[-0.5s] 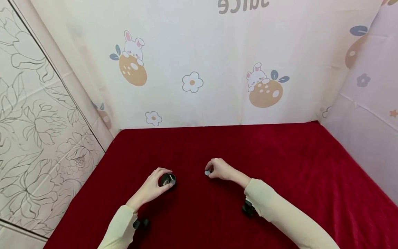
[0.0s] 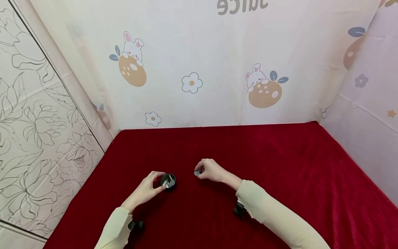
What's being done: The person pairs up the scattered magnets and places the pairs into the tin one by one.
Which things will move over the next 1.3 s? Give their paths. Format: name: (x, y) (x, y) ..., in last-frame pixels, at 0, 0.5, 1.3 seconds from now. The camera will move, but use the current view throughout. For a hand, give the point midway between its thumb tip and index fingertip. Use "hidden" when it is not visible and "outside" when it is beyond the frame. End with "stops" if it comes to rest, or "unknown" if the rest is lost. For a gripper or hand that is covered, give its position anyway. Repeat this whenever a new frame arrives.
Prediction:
small silver magnet pair: (197, 173) (186, 174) (172, 181)
right hand: (202, 174) (191, 176) (177, 181)

